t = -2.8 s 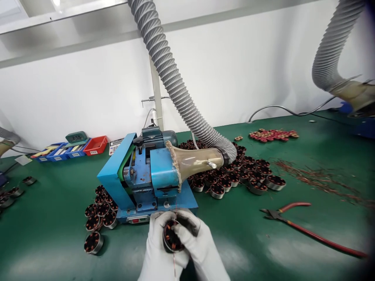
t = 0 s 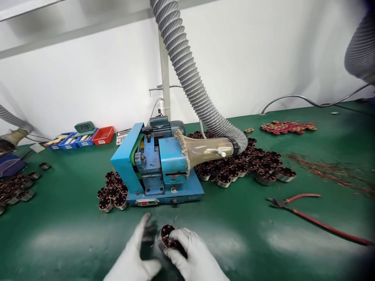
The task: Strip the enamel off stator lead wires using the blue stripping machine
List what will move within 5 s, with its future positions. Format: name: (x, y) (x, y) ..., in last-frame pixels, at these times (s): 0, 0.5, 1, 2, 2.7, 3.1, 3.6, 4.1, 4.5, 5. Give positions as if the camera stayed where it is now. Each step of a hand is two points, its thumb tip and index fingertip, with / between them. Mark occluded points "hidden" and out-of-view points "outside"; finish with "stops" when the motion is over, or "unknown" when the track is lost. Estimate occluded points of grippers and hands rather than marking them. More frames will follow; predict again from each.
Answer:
copper-wound stator: (168, 237) (190, 247) (185, 207) (177, 186) (187, 226) (183, 220) (178, 187) (183, 212) (170, 215) (187, 235)
left hand: (154, 253)/(151, 215) (196, 254)/(193, 230) (185, 209)/(179, 193) (184, 192)/(177, 179) (193, 233)/(184, 206) (190, 222)/(179, 201) (184, 191)/(176, 179) (188, 214)/(176, 195) (182, 221)/(165, 197) (192, 233)/(186, 218)
right hand: (168, 251)/(165, 246) (198, 210)/(201, 222) (178, 201)/(179, 192) (181, 181)/(174, 182) (187, 203)/(184, 199) (193, 187)/(191, 186) (180, 179)/(175, 177) (186, 203)/(178, 197) (205, 206)/(189, 201) (199, 191)/(197, 191)

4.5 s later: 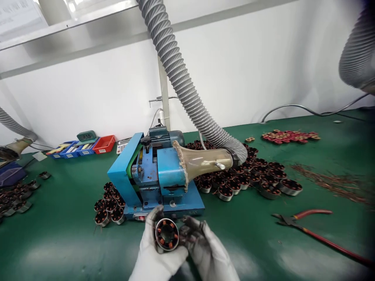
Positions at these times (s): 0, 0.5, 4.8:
copper-wound stator: (167, 234) (185, 259) outside
copper-wound stator: (102, 219) (102, 219) (143, 271)
left hand: (179, 241)/(162, 213) (190, 256)/(183, 238) (147, 268)/(152, 255)
right hand: (203, 225)/(186, 218) (196, 208)/(194, 209) outside/(158, 261)

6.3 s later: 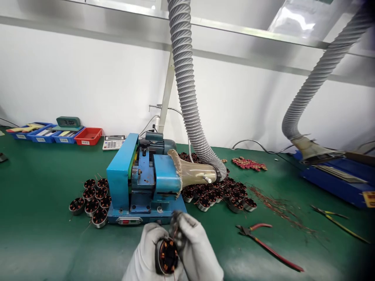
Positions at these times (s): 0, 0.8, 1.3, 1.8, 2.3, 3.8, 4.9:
copper-wound stator: (167, 256) (172, 205) (179, 238) (187, 262) (190, 259) (179, 238) (176, 203)
left hand: (170, 256)/(169, 236) (173, 209)/(166, 197) (179, 243)/(167, 218) (185, 265)/(174, 243) (180, 267)/(182, 242) (179, 249)/(175, 229) (174, 212)/(168, 197)
right hand: (181, 213)/(180, 214) (169, 200)/(165, 198) (178, 229)/(172, 220) (192, 245)/(188, 250) (186, 217)/(183, 215) (177, 224)/(179, 237) (171, 199)/(167, 197)

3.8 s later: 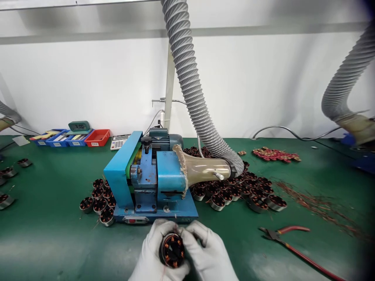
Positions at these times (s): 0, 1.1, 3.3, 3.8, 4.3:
copper-wound stator: (173, 250) (174, 206) outside hidden hidden
copper-wound stator: (87, 205) (87, 205) (102, 270) (157, 253) (162, 239)
left hand: (184, 256)/(178, 233) (179, 214)/(172, 197) outside/(111, 262) (165, 277)/(160, 236) unknown
right hand: (180, 228)/(183, 242) (174, 200)/(170, 197) unknown

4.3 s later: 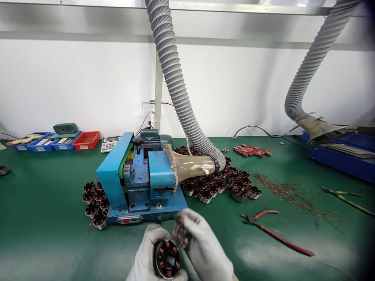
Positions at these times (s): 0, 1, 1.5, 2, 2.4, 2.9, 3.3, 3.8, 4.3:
copper-wound stator: (156, 233) (164, 209) (166, 205) (163, 248) (170, 244) (166, 205) (168, 201) (167, 234) (175, 257)
right hand: (182, 217)/(183, 222) (166, 201)/(161, 198) (170, 202)/(163, 202) (186, 204)/(186, 219) (175, 203)/(175, 205) (165, 202)/(162, 197) (169, 196)/(165, 194) (181, 223)/(176, 216) (197, 229)/(194, 236)

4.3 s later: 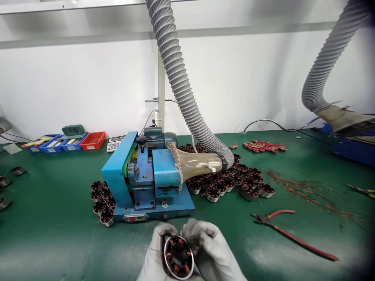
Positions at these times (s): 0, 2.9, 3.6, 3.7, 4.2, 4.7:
copper-wound stator: (178, 257) outside hidden hidden hidden hidden
copper-wound stator: (107, 217) (104, 241) (153, 257) (157, 260) (173, 261) (172, 238)
left hand: (187, 250)/(176, 232) (106, 246)/(111, 242) outside/(156, 237) (169, 276)/(159, 232) (175, 262)/(172, 234) (178, 243)/(170, 218)
right hand: (202, 228)/(199, 235) (148, 260)/(145, 252) (159, 264)/(157, 234) (166, 246)/(162, 223) (187, 223)/(183, 219) (188, 207)/(185, 205)

